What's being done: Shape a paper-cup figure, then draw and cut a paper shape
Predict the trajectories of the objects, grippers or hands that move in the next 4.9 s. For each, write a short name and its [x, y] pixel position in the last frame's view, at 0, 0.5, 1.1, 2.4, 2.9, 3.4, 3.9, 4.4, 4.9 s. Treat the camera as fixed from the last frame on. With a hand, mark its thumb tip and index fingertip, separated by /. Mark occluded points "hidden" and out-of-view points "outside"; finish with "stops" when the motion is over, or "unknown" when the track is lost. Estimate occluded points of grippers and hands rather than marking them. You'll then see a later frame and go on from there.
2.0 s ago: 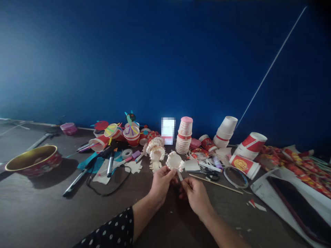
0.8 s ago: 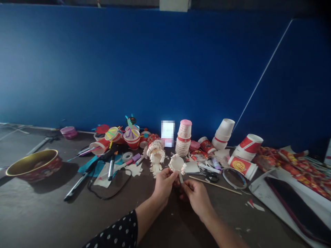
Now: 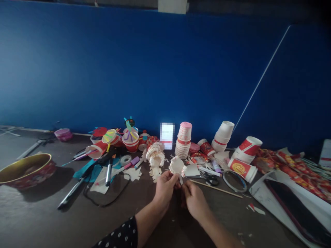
white paper-cup figure with curled fringe: [177, 166] [177, 166] [176, 166] [190, 168] [191, 170] [191, 170] [191, 171] [191, 172] [189, 169]
left hand: [180, 173]/[178, 177] [182, 174]/[179, 176] [182, 175]/[178, 179] [186, 177]/[185, 182] [188, 179]/[185, 190] [187, 178]/[183, 189] [183, 175]/[181, 185] [184, 174]/[178, 186] [183, 172]/[182, 181]
right hand: [183, 184]/[181, 191] [181, 182]/[181, 192] [180, 183]/[179, 190] [186, 177]/[185, 185] [187, 177]/[184, 182] [188, 178]/[183, 178] [182, 183]/[179, 179] [180, 183]/[178, 184] [182, 181]/[181, 185]

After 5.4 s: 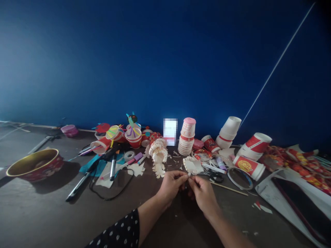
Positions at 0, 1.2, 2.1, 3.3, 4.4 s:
white paper-cup figure with curled fringe: [192, 166] [182, 172] [186, 168] [186, 165] [183, 166]

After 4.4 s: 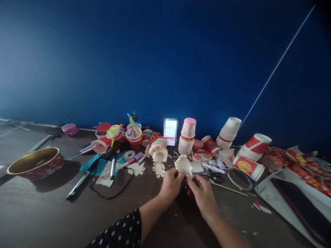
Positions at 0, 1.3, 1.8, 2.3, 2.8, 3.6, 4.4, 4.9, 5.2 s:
white paper-cup figure with curled fringe: [183, 165] [179, 165] [179, 164] [178, 164] [176, 161] [176, 163] [180, 164] [185, 165] [183, 164]
left hand: [185, 170]/[183, 179] [184, 171]/[181, 179] [183, 169]/[181, 180] [183, 169]/[180, 180] [181, 165]/[179, 177] [181, 166]/[179, 178] [185, 167]/[183, 175] [190, 173]/[190, 176] [189, 172]/[189, 176]

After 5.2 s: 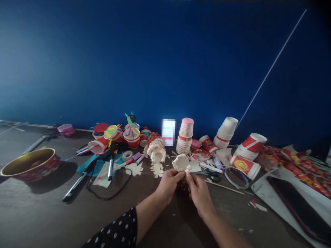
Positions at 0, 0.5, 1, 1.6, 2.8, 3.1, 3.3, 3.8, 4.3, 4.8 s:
left hand: [186, 171]/[186, 175] [189, 176]/[187, 175] [189, 176]/[188, 175] [188, 173]/[186, 174] [189, 178]/[189, 179] [191, 178]/[190, 177] [192, 178]/[189, 178] [191, 176]/[191, 175] [191, 176]/[190, 175] [188, 174]/[186, 178]
right hand: [186, 173]/[185, 183] [185, 174]/[187, 185] [188, 172]/[187, 184] [187, 173]/[184, 180] [190, 172]/[190, 182] [191, 172]/[190, 180] [190, 172]/[190, 180] [190, 171]/[189, 179] [188, 173]/[187, 180] [187, 175]/[184, 174]

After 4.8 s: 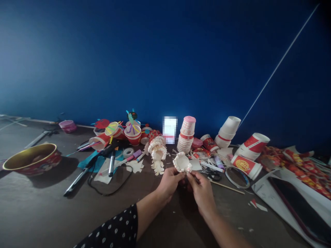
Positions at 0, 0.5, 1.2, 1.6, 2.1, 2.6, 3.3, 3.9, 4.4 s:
white paper-cup figure with curled fringe: [182, 163] [183, 163] [184, 165] [189, 165] [187, 164] [184, 166] [177, 161] [177, 161] [180, 163]
left hand: [189, 172]/[187, 176] [188, 169]/[186, 173] [189, 170]/[187, 175] [190, 173]/[190, 175] [189, 169]/[188, 173] [186, 170]/[184, 173] [181, 164]/[180, 169] [181, 165]/[180, 170] [185, 168]/[183, 173]
right hand: [188, 173]/[185, 172] [188, 172]/[186, 176] [188, 173]/[188, 179] [189, 172]/[191, 179] [189, 172]/[186, 179] [187, 171]/[185, 178] [184, 176]/[182, 173] [185, 174]/[184, 177] [187, 172]/[189, 182]

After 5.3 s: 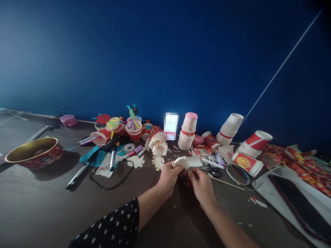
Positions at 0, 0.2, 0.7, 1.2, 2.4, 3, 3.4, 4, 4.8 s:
left hand: [186, 166]/[184, 167] [186, 166]/[184, 167] [189, 167]/[186, 169] [194, 173]/[192, 170] [190, 169]/[187, 165] [188, 164]/[186, 173] [189, 165]/[187, 173] [188, 166]/[185, 173] [186, 165]/[184, 171]
right hand: [188, 169]/[186, 174] [188, 169]/[187, 176] [186, 171]/[192, 181] [191, 167]/[195, 179] [188, 169]/[185, 172] [189, 170]/[187, 177] [188, 171]/[188, 178] [187, 170]/[187, 173] [186, 170]/[186, 172]

